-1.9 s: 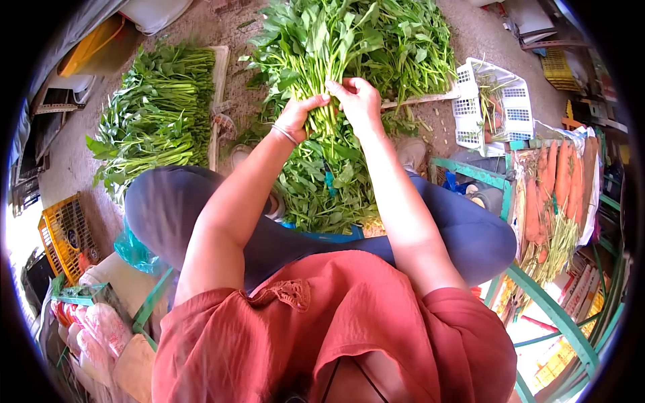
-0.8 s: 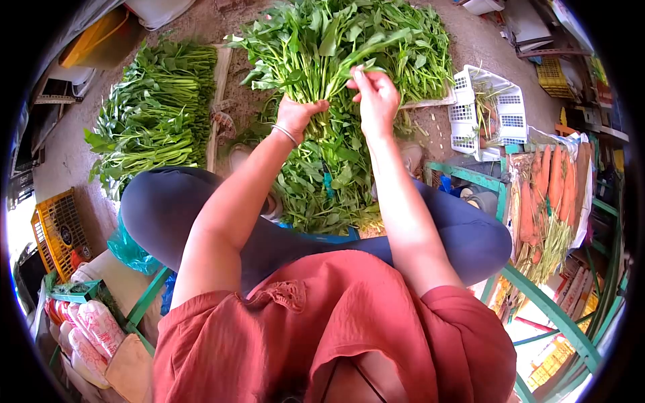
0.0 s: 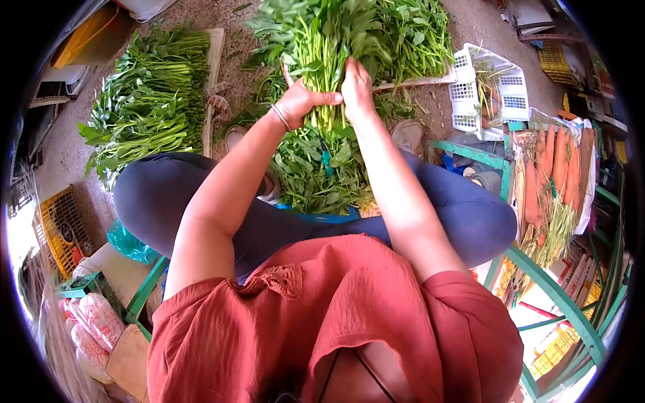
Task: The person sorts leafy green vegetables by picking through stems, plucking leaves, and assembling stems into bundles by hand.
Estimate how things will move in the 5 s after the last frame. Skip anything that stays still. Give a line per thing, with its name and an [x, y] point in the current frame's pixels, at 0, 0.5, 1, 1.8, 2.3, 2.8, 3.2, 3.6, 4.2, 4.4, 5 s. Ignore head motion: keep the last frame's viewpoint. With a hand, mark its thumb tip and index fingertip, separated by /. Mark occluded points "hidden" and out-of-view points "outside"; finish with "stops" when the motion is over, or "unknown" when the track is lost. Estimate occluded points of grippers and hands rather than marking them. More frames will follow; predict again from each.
bundle of leafy green stems: [322, 55] [303, 48] [307, 45] [303, 66] [238, 84] [233, 87] [255, 81] [269, 78] [271, 78] [275, 79] [281, 84]
small knife with teal handle: [326, 158] [326, 158] [326, 158] [326, 158] [330, 156] [313, 133] [315, 122] [323, 119] [321, 127] [326, 123] [325, 135]
left hand: [343, 95]/[340, 77] [322, 65]/[334, 61] [331, 79]/[332, 63] [336, 115]/[342, 95] [283, 69]/[288, 68] [283, 67]/[287, 67] [311, 64]/[311, 66] [321, 68]/[322, 69] [321, 80]/[322, 79] [327, 85]/[327, 82] [317, 68]/[321, 68]
right hand: [353, 58]/[339, 58] [379, 50]/[349, 49] [357, 58]/[343, 67] [308, 59]/[333, 43] [325, 164]/[335, 160] [304, 154]/[305, 146] [301, 139]/[316, 129] [315, 131]/[330, 126] [322, 139]/[333, 136] [327, 132]/[334, 136] [313, 146]/[323, 149]

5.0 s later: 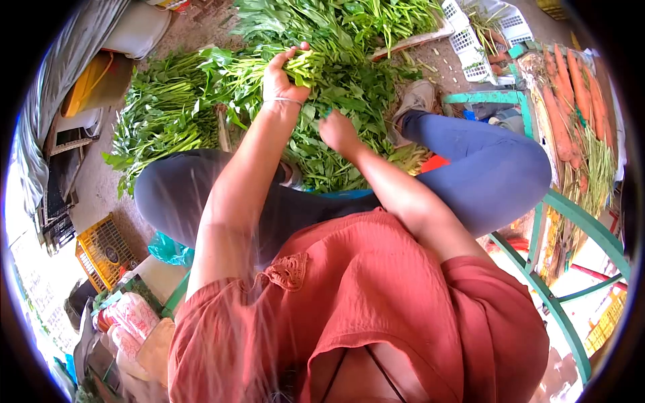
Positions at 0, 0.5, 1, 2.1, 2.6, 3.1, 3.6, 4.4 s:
bundle of leafy green stems: [260, 73] [251, 70] [234, 68] [197, 52] [73, 114] [149, 123] hidden hidden
small knife with teal handle: [329, 113] [331, 138] stops
left hand: [288, 49]/[292, 48] [283, 49]/[289, 44] [274, 51]/[279, 47] [250, 32]/[263, 38] [112, 142]/[87, 167] [126, 122]/[114, 128] [167, 99]/[163, 89] [315, 67]/[313, 63]
right hand: [314, 123]/[327, 125] [320, 79]/[310, 66] [316, 84]/[317, 97] [262, 67]/[251, 48] [104, 125]/[92, 110] [183, 125]/[177, 101] [257, 86]/[261, 79] [353, 21]/[355, 22]

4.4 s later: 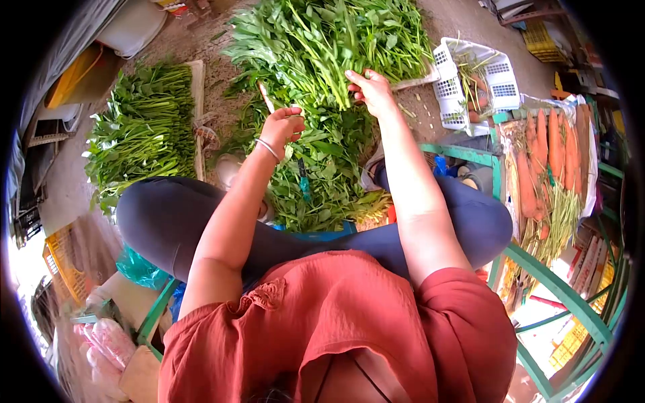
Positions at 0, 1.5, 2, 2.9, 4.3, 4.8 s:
bundle of leafy green stems: hidden hidden [281, 69] [282, 61] [249, 83] [240, 96]
left hand: [304, 117]/[301, 111] [310, 109]/[309, 108] [304, 97]/[296, 94] [298, 90]/[284, 93] [286, 100]/[286, 106] [267, 104]/[270, 102]
right hand: [347, 73]/[349, 73] [315, 157]/[313, 161] [323, 95]/[336, 96] [361, 69]/[353, 66] [346, 116]/[343, 116] [317, 142]/[330, 143]

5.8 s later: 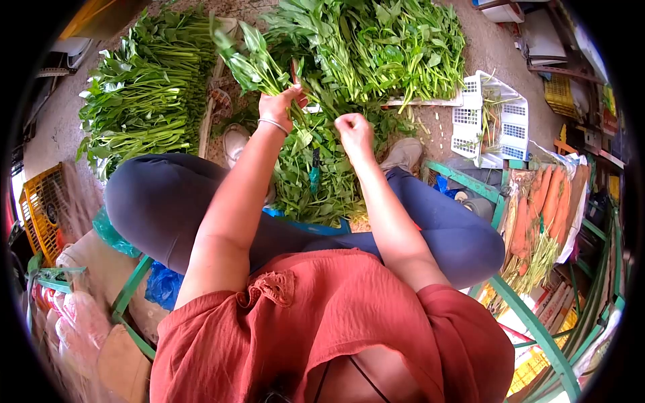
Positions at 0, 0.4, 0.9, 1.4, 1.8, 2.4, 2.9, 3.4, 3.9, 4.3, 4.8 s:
bundle of leafy green stems: [262, 73] [256, 75] [259, 74] [266, 75] [267, 73] [302, 64] [277, 66] [295, 60] [304, 63] [313, 64] [305, 63]
handful of leafy green stems: [328, 48] [330, 39] [378, 27] [376, 56] [395, 58] [395, 58] [395, 58] [395, 58] [395, 58] [404, 54] [399, 53]
left hand: [300, 86]/[296, 83] [292, 89]/[289, 87] [294, 88]/[292, 87] [295, 91]/[292, 86] [300, 90]/[295, 83] [334, 93]/[330, 88] [313, 78]/[310, 76] [335, 83]/[330, 84] [336, 89]/[334, 86] [339, 90]/[338, 87] [332, 82]/[332, 77]
right hand: [336, 121]/[341, 118] [328, 87]/[357, 64] [379, 76]/[385, 64] [400, 68]/[388, 73] [394, 71]/[399, 83] [339, 107]/[340, 104] [359, 102]/[362, 108] [349, 82]/[352, 85] [388, 88]/[384, 90] [381, 78]/[407, 86] [369, 80]/[379, 77]

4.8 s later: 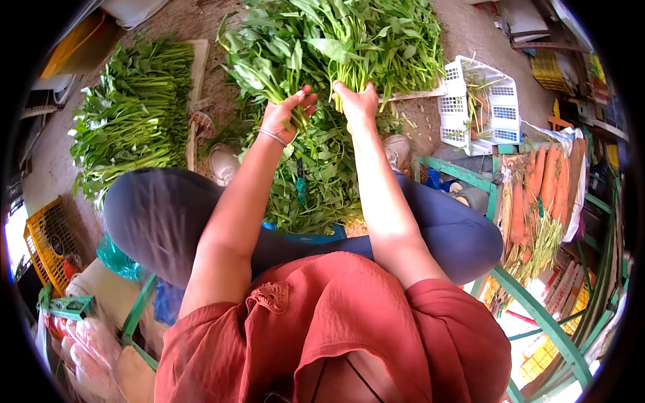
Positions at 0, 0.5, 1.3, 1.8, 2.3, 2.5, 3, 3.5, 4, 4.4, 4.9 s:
left hand: [301, 92]/[302, 86] [294, 99]/[296, 98] [284, 102]/[291, 101] [285, 95]/[294, 96] [291, 99]/[295, 99] [290, 102]/[296, 97] [285, 107]/[290, 105] [279, 109]/[293, 106] [277, 108]/[290, 102] [283, 114]/[298, 110] [267, 103]/[289, 92]
right hand: [338, 84]/[348, 79] [337, 87]/[333, 98] [336, 85]/[342, 85] [311, 97]/[312, 96] [281, 147]/[283, 151] [322, 133]/[330, 154] [303, 97]/[308, 98] [336, 95]/[339, 99] [313, 104]/[316, 105] [328, 115]/[329, 108] [367, 114]/[379, 107]

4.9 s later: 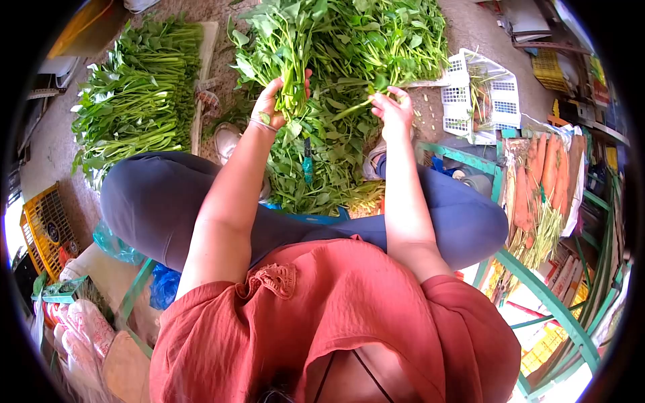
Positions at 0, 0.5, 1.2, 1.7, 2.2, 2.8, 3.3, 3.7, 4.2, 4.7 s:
bundle of leafy green stems: [284, 58] [293, 65] [290, 64] [288, 63] [287, 56] [296, 62] [311, 68] [332, 66] [305, 84] [284, 70]
left hand: [282, 77]/[302, 69] [296, 94]/[313, 88] [293, 92]/[302, 89] [293, 91]/[309, 86] [285, 86]/[306, 80] [281, 89]/[305, 82] [325, 115]/[317, 88] [346, 122]/[314, 74] [327, 103]/[332, 93] [312, 78]/[319, 69]
right hand: [377, 94]/[389, 89] [328, 78]/[336, 71] [313, 85]/[314, 85] [322, 87]/[326, 90] [314, 159]/[319, 154] [324, 67]/[325, 66] [321, 84]/[319, 84] [331, 90]/[324, 81] [318, 54]/[320, 59] [370, 73]/[348, 86]

